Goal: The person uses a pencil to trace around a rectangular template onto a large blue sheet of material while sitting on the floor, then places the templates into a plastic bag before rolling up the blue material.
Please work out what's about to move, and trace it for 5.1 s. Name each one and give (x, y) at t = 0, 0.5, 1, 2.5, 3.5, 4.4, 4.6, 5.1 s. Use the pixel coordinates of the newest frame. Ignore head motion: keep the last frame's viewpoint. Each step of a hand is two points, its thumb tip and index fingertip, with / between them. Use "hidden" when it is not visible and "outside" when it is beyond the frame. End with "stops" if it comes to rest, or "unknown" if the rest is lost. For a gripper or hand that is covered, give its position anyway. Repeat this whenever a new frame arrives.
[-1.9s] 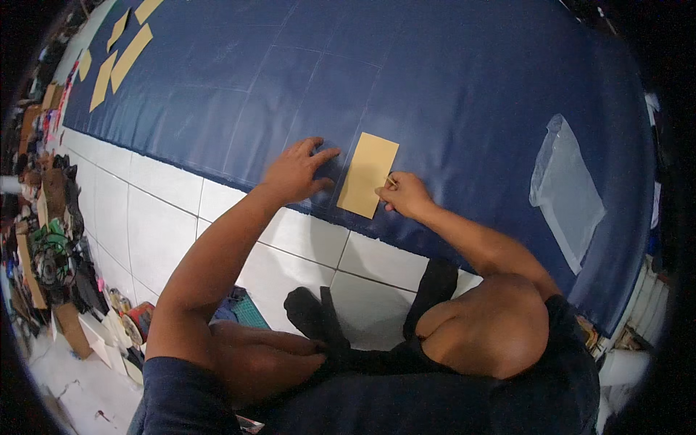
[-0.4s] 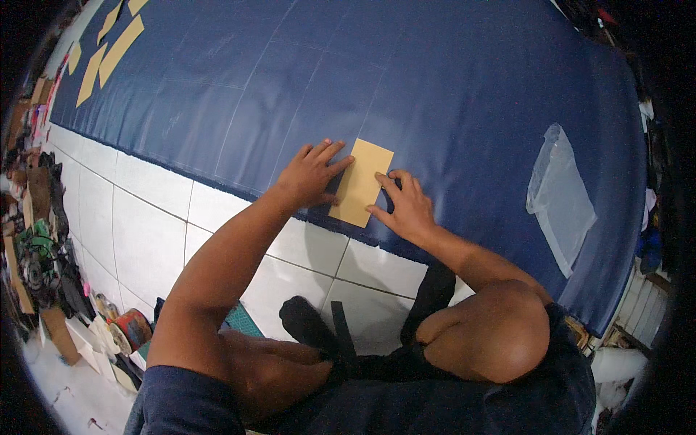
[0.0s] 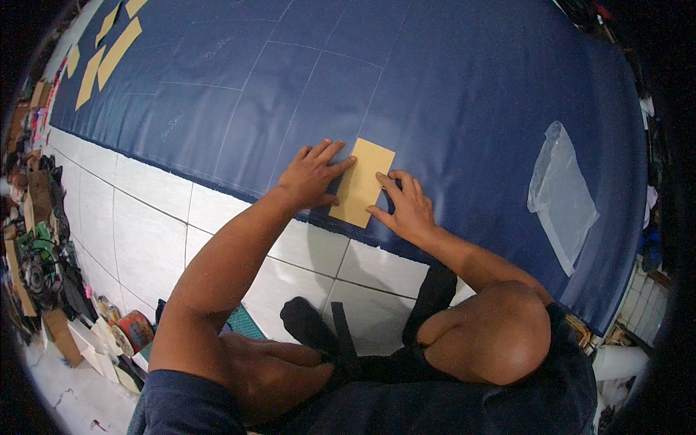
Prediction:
thin yellow pencil: (389, 179) (388, 179) (387, 178) (354, 228) (382, 233) (405, 149) (406, 149) (377, 139)
right hand: (374, 210)/(381, 175) (374, 209)/(382, 174) (375, 209)/(382, 175) (345, 230)/(340, 222) (377, 234)/(375, 228) (401, 151)/(402, 147) (401, 150)/(403, 145) (373, 142)/(369, 138)

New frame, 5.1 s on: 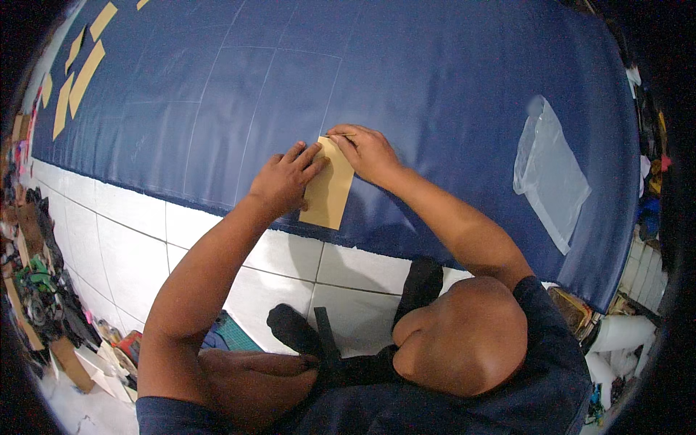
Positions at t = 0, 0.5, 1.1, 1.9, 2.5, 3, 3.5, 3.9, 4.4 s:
yellow rectangular cardboard template: (328, 183) (323, 183) (342, 138) (344, 111) stops
thin yellow pencil: (339, 135) (371, 145) (365, 144) (370, 115) (368, 116) (388, 85) (361, 60) (359, 62) (389, 68)
left hand: (301, 206)/(323, 159) (297, 207)/(321, 159) (328, 144)/(340, 110) (325, 121)/(333, 89) (324, 124)/(330, 90) (324, 123)/(329, 88) (325, 124)/(339, 87) (324, 126)/(346, 86) (324, 126)/(364, 90)
right hand: (335, 139)/(331, 135) (366, 146)/(363, 143) (353, 165)/(352, 146) (357, 130)/(354, 115) (356, 131)/(353, 115) (389, 86)/(383, 78) (354, 60)/(352, 60) (356, 62)/(354, 62) (386, 69)/(383, 68)

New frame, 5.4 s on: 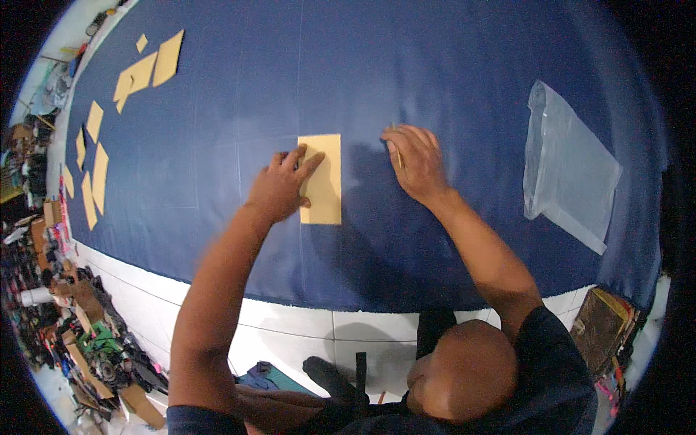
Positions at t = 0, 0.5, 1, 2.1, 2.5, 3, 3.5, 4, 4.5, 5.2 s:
yellow rectangular cardboard template: (321, 179) (315, 183) (317, 182) (330, 102) (330, 102) (329, 103) (331, 103) (330, 101) (335, 105) (335, 108)
thin yellow pencil: (397, 150) (384, 129) (407, 117) (353, 112) (356, 112) (360, 112) (361, 112) (362, 109) (372, 69) (332, 58)
left hand: (304, 205)/(321, 156) (297, 194)/(297, 154) (247, 183)/(244, 160) (309, 125)/(306, 89) (311, 128)/(308, 89) (309, 129)/(306, 89) (311, 127)/(307, 89) (310, 124)/(307, 86) (313, 130)/(318, 81) (315, 132)/(320, 83)
right hand: (386, 151)/(385, 139) (386, 150)/(382, 137) (400, 126)/(396, 120) (339, 119)/(339, 102) (341, 120)/(342, 104) (344, 120)/(348, 106) (344, 118)/(348, 104) (341, 117)/(346, 102) (357, 59)/(360, 55) (323, 57)/(329, 58)

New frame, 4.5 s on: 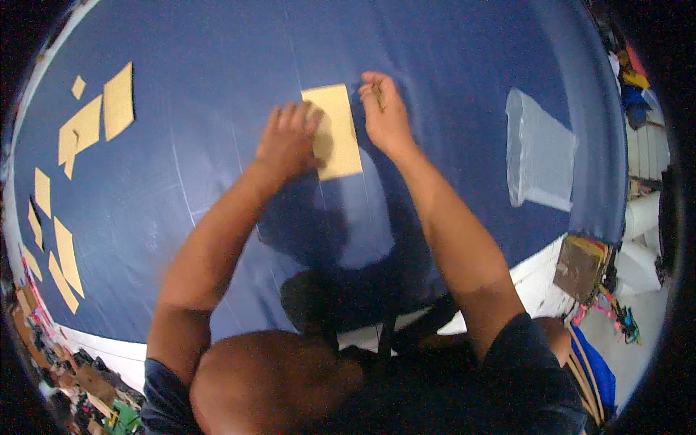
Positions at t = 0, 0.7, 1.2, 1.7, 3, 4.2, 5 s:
yellow rectangular cardboard template: (333, 132) (332, 135) (330, 134) (328, 134) (315, 60) (316, 65) (311, 65)
thin yellow pencil: (377, 96) (327, 83) (355, 82) (358, 138) (411, 111) (373, 70) (380, 37)
right hand: (363, 87)/(361, 79) (320, 84)/(322, 82) (351, 79)/(352, 78) (359, 150)/(357, 140) (394, 105)/(403, 101) (344, 81)/(365, 65) (366, 33)/(365, 32)

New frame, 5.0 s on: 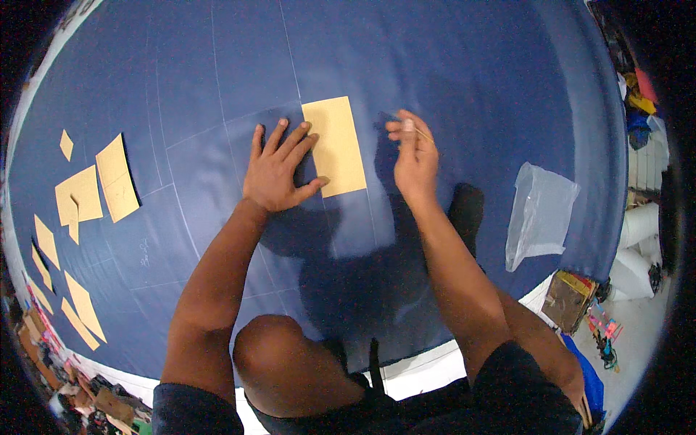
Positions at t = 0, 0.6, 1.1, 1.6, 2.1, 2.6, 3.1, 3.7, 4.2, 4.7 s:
yellow rectangular cardboard template: (335, 146) (341, 146) (340, 146) (339, 146) (336, 146) (317, 64) stops
thin yellow pencil: (414, 128) (331, 96) (374, 90) (368, 106) (401, 158) (391, 157) (391, 96) (384, 79) stops
right hand: (401, 124)/(398, 115) (320, 100)/(318, 98) (362, 92)/(362, 92) (360, 113)/(361, 106) (390, 161)/(389, 151) (379, 154)/(383, 148) (362, 99)/(379, 92) (350, 89)/(369, 76) stops

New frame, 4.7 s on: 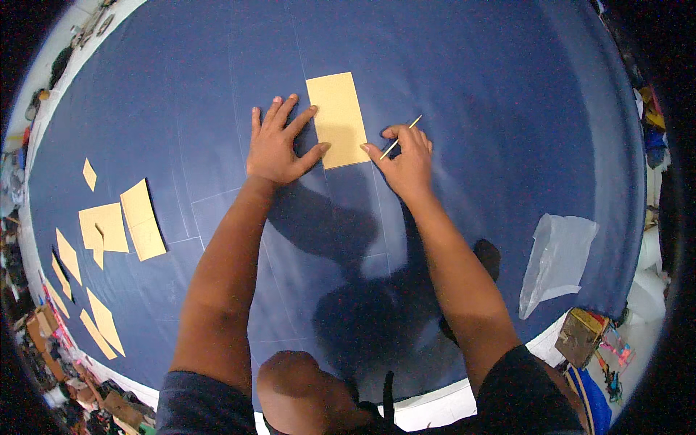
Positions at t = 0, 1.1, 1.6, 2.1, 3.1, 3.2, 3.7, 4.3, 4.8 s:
yellow rectangular cardboard template: (338, 120) (341, 125) (341, 125) (340, 123) (339, 124) (336, 118) (320, 51) stops
thin yellow pencil: (400, 138) (334, 73) (333, 75) (373, 71) (385, 99) (383, 101) (384, 105) (370, 67) (373, 63)
right hand: (367, 148)/(387, 134) (321, 67)/(321, 69) (319, 75)/(322, 75) (361, 71)/(363, 74) (377, 92)/(378, 89) (376, 99)/(377, 94) (373, 101)/(376, 94) (349, 74)/(359, 58) (351, 68)/(362, 54)

